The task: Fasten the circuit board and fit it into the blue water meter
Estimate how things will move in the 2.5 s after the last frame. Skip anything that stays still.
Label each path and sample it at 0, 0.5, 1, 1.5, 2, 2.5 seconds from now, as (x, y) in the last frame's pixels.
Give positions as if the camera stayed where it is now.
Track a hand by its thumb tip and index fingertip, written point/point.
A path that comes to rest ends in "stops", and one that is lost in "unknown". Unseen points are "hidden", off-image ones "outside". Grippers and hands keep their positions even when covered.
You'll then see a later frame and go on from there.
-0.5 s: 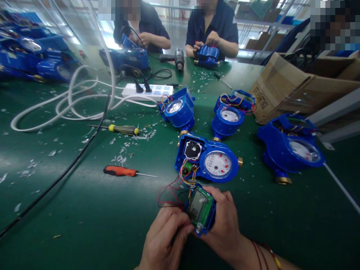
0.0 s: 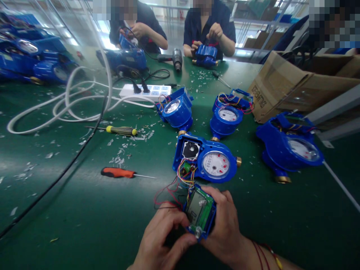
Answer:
left hand: (193, 236)/(188, 229) (192, 237)/(190, 234) (191, 239)/(190, 220) (196, 233)/(190, 225) (195, 231)/(190, 225) (177, 226)/(174, 213)
right hand: (191, 219)/(203, 191) (188, 227)/(204, 192) (201, 209)/(210, 189) (203, 207)/(207, 192) (205, 205)/(207, 194) (196, 208)/(208, 186)

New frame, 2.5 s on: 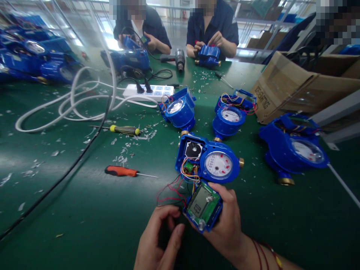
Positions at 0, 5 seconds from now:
LCD circuit board in blue housing: (203, 206) (193, 202)
right hand: (198, 208)/(211, 186) (197, 220)/(201, 194)

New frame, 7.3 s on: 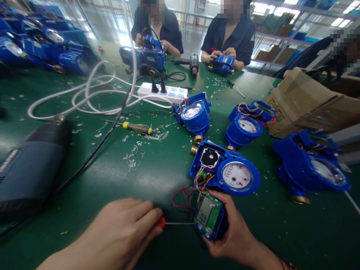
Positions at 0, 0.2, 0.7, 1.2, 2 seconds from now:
LCD circuit board in blue housing: (209, 214) (210, 215) (213, 221) (220, 225) (223, 225)
orange-handled screwdriver: (159, 223) (161, 222) (162, 220) (167, 224) (170, 225)
left hand: (158, 227)/(165, 224) (158, 223)/(160, 227) (166, 221)/(166, 225) (168, 229)/(171, 232) (173, 228)/(180, 226)
right hand: (209, 232)/(210, 193) (210, 234)/(210, 194) (211, 247)/(212, 197) (219, 269)/(216, 203) (225, 269)/(217, 202)

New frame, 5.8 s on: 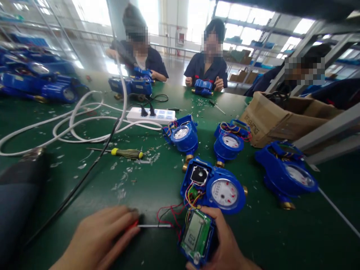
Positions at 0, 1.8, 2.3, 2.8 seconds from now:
LCD circuit board in blue housing: (197, 237) hidden hidden (192, 220)
orange-handled screwdriver: (132, 225) (124, 222) stops

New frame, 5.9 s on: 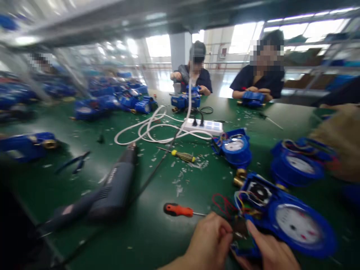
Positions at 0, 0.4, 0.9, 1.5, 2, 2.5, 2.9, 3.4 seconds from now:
LCD circuit board in blue housing: (243, 238) (246, 237) (248, 237) (248, 239) (247, 241) (261, 240) (265, 249) (257, 245)
left hand: (230, 241)/(236, 240) (232, 235)/(236, 236) (233, 239)/(239, 245) (235, 238)/(234, 246) (225, 235)/(227, 240) (232, 233)/(228, 242) (229, 223)/(226, 230) (248, 248)/(238, 246)
right hand: (242, 252)/(245, 224) (243, 248)/(251, 225) (239, 244)/(251, 221) (244, 256)/(253, 225) (248, 264)/(255, 225) (247, 244)/(271, 222) (247, 267)/(278, 232) (247, 259)/(271, 233)

